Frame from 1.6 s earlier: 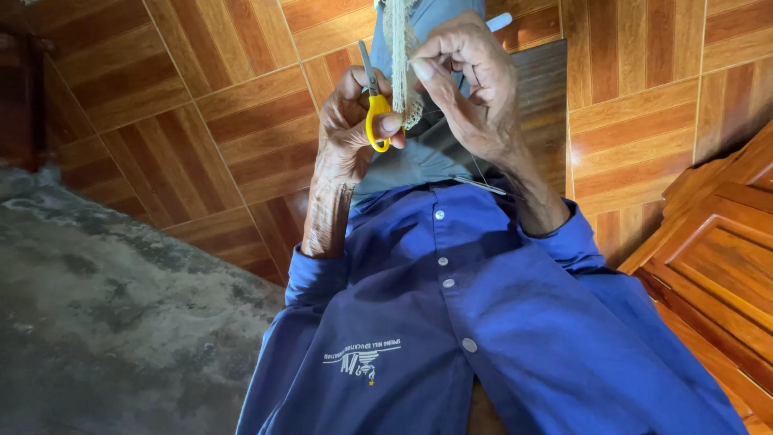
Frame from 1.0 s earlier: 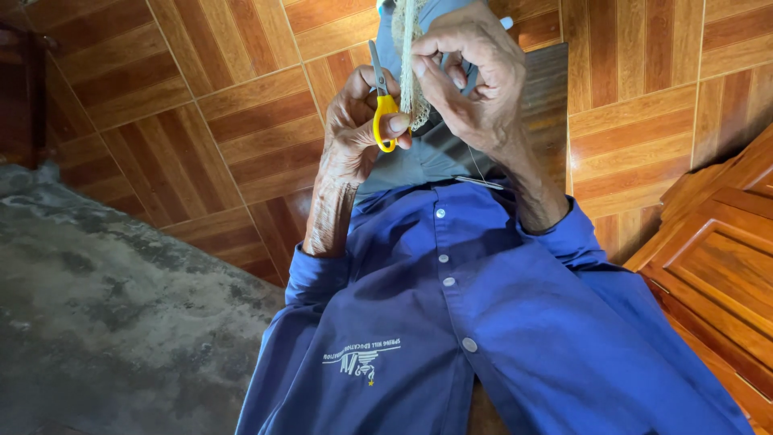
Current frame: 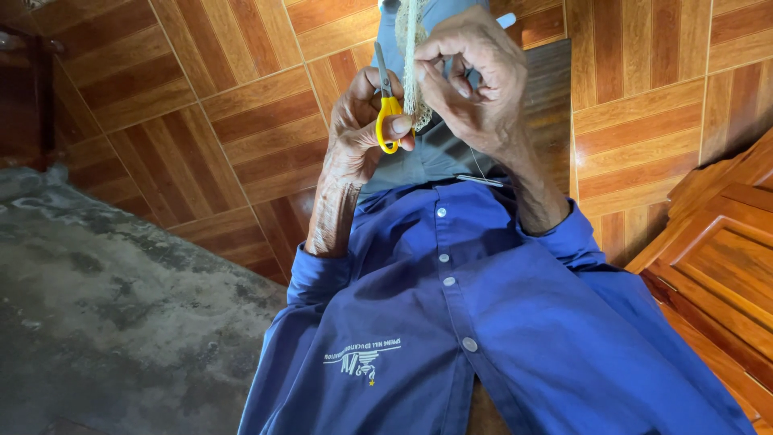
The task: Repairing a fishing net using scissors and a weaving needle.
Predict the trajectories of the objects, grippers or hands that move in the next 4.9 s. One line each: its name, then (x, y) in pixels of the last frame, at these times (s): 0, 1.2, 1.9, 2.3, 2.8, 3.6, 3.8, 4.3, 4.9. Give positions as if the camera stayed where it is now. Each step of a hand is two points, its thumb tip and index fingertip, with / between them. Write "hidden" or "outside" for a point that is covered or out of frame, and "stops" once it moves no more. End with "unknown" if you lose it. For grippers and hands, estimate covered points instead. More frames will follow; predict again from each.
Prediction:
yellow-handled scissors: (388, 104) (383, 88) (387, 109) (391, 114) (373, 104) (406, 104) (399, 102) (441, 150) (449, 133)
white fishing net: (412, 63) (423, 52) (411, 61) (418, 69) (454, 43) (481, 61) (480, 62) (496, 60) (488, 63)
left hand: (408, 123)/(396, 97) (411, 106)/(392, 78) (408, 128)/(398, 94) (405, 134)/(404, 100) (400, 121)/(382, 90) (430, 122)/(411, 86) (426, 117)/(404, 91) (451, 155)/(442, 124) (448, 135)/(453, 104)
right hand: (421, 56)/(425, 61) (479, 94)/(480, 90) (444, 24)/(442, 16) (440, 59)/(437, 49) (515, 75)/(499, 22) (470, 123)/(523, 84) (497, 110)/(496, 110) (500, 100)/(498, 85) (497, 96)/(474, 85)

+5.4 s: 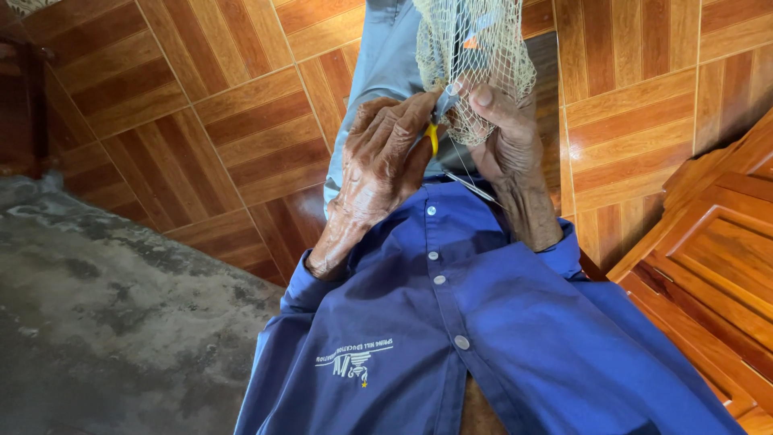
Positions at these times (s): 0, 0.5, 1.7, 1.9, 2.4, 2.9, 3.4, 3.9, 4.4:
yellow-handled scissors: (432, 124) (433, 124) (434, 125) (429, 124) (427, 133) (440, 119) (442, 109) stops
white fishing net: (473, 63) (471, 65) (471, 65) (472, 64) (488, 57) (486, 54) (481, 55) stops
left hand: (429, 126)/(436, 96) (432, 125)/(436, 95) (436, 130)/(434, 93) (432, 131)/(427, 91) (436, 141)/(430, 100) (438, 122)/(444, 89) (438, 114)/(445, 79) (436, 112)/(446, 80) (447, 119)/(446, 78)
right hand: (474, 111)/(466, 89) (476, 98)/(472, 93) (478, 89)/(460, 81) (480, 89)/(463, 80) (492, 94)/(499, 81) (492, 91)/(483, 73) (488, 89)/(485, 77) (486, 80)/(471, 65) (485, 88)/(475, 74)

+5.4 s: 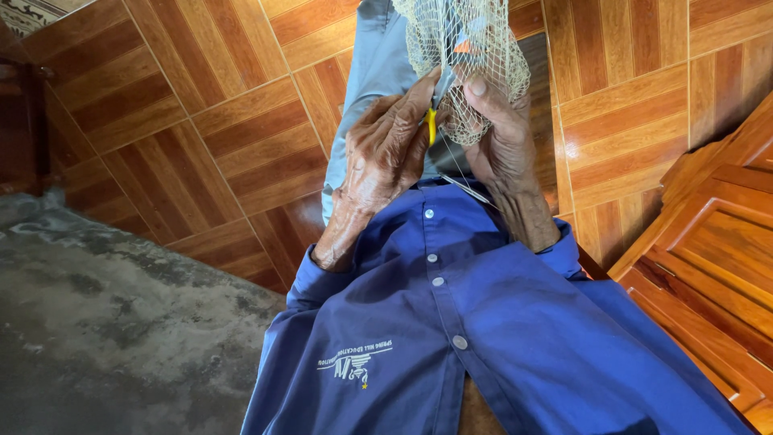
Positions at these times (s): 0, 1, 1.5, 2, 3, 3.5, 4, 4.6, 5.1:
yellow-handled scissors: (432, 111) (428, 111) (430, 112) (377, 111) (408, 144) (400, 143) (381, 112) (382, 113) (373, 98)
white fishing net: (466, 63) (466, 63) (468, 62) (470, 51) (450, 21) (438, 8) outside (402, 26) (375, 31)
left hand: (436, 118)/(435, 83) (433, 114)/(429, 84) (436, 117)/(429, 81) (388, 128)/(379, 92) (403, 154)/(413, 141) (406, 144)/(407, 142) (397, 120)/(392, 116) (383, 89)/(385, 93) (323, 75)/(330, 63)
right hand: (471, 85)/(452, 74) (472, 86)/(461, 75) (475, 87)/(458, 70) (481, 75)/(483, 73) (495, 33)/(485, 12) (482, 33)/(469, 9) (446, 29)/(436, 8) (441, 38)/(418, 14) (434, 46)/(416, 30)

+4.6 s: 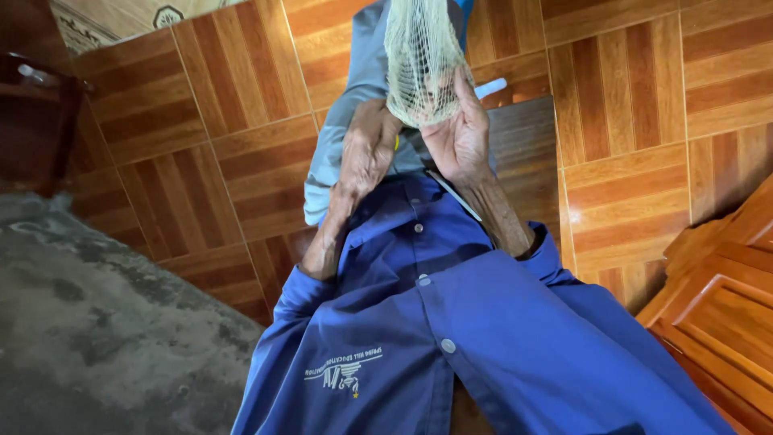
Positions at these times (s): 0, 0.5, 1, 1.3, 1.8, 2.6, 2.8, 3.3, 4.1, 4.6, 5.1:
white fishing net: (425, 60) (399, 62) (385, 71) (389, 71) (375, 72) (397, 73) (413, 72) (409, 68) (401, 61) (394, 64) (407, 60)
left hand: (400, 118)/(401, 123) (345, 97)/(353, 87) (308, 115)/(323, 100) (297, 114)/(313, 97) (277, 117)/(295, 96) (371, 133)/(365, 124) (385, 127)/(382, 126) (325, 92)/(354, 80) (272, 124)/(286, 106) (258, 120)/(275, 102) (265, 102)/(283, 85)
right hand: (461, 75)/(441, 52) (454, 81)/(437, 65) (473, 75)/(444, 57) (477, 76)/(449, 62) (478, 83)/(459, 76) (440, 106)/(419, 82) (451, 89)/(431, 78) (464, 107)/(445, 92) (494, 86)/(477, 68) (489, 77)/(474, 70) (488, 87)/(473, 76)

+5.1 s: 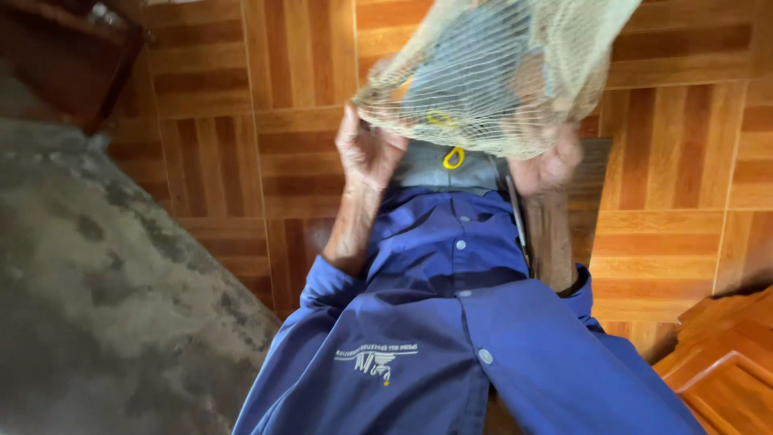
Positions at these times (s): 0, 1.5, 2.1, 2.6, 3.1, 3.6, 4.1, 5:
white fishing net: (495, 77) (478, 66) (448, 65) (449, 57) (453, 54) (478, 50) (529, 53) (479, 74)
left hand: (346, 91)/(367, 78) (414, 104)/(432, 88) (318, 104)/(339, 83) (324, 95)/(339, 72) (331, 83)/(349, 64) (387, 107)/(387, 97) (446, 112)/(458, 147) (391, 128)/(403, 110)
right hand: (568, 118)/(556, 105) (512, 112)/(495, 99) (543, 96)/(520, 76) (555, 99)/(539, 86) (559, 94)/(539, 85) (507, 112)/(497, 102) (496, 128)/(512, 115) (555, 101)/(527, 89)

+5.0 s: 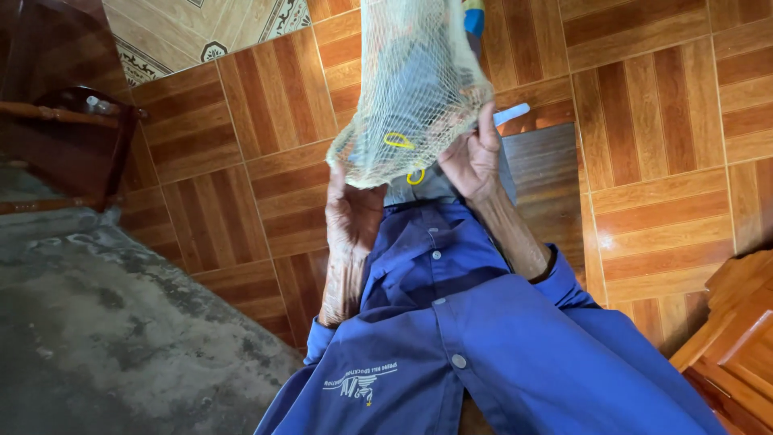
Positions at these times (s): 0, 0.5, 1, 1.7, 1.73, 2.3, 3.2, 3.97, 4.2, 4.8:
white fishing net: (411, 94) (386, 97) (376, 97) (359, 76) (360, 75) (429, 71) (395, 87) (341, 85) (342, 77) (435, 65)
left hand: (335, 159)/(346, 140) (295, 160)/(312, 140) (260, 160)/(288, 140) (236, 133)/(256, 109) (241, 127)/(262, 104) (387, 130)/(417, 144) (310, 176)/(320, 150) (220, 185)/(230, 159) (206, 165)/(212, 144) (377, 133)/(383, 120)
right hand: (492, 103)/(464, 97) (484, 113)/(465, 103) (488, 111)/(468, 98) (487, 110)/(466, 93) (485, 111)/(466, 93) (459, 142)/(437, 123) (469, 118)/(451, 108) (477, 116)/(454, 104) (482, 109)/(456, 98) (440, 134)/(426, 127)

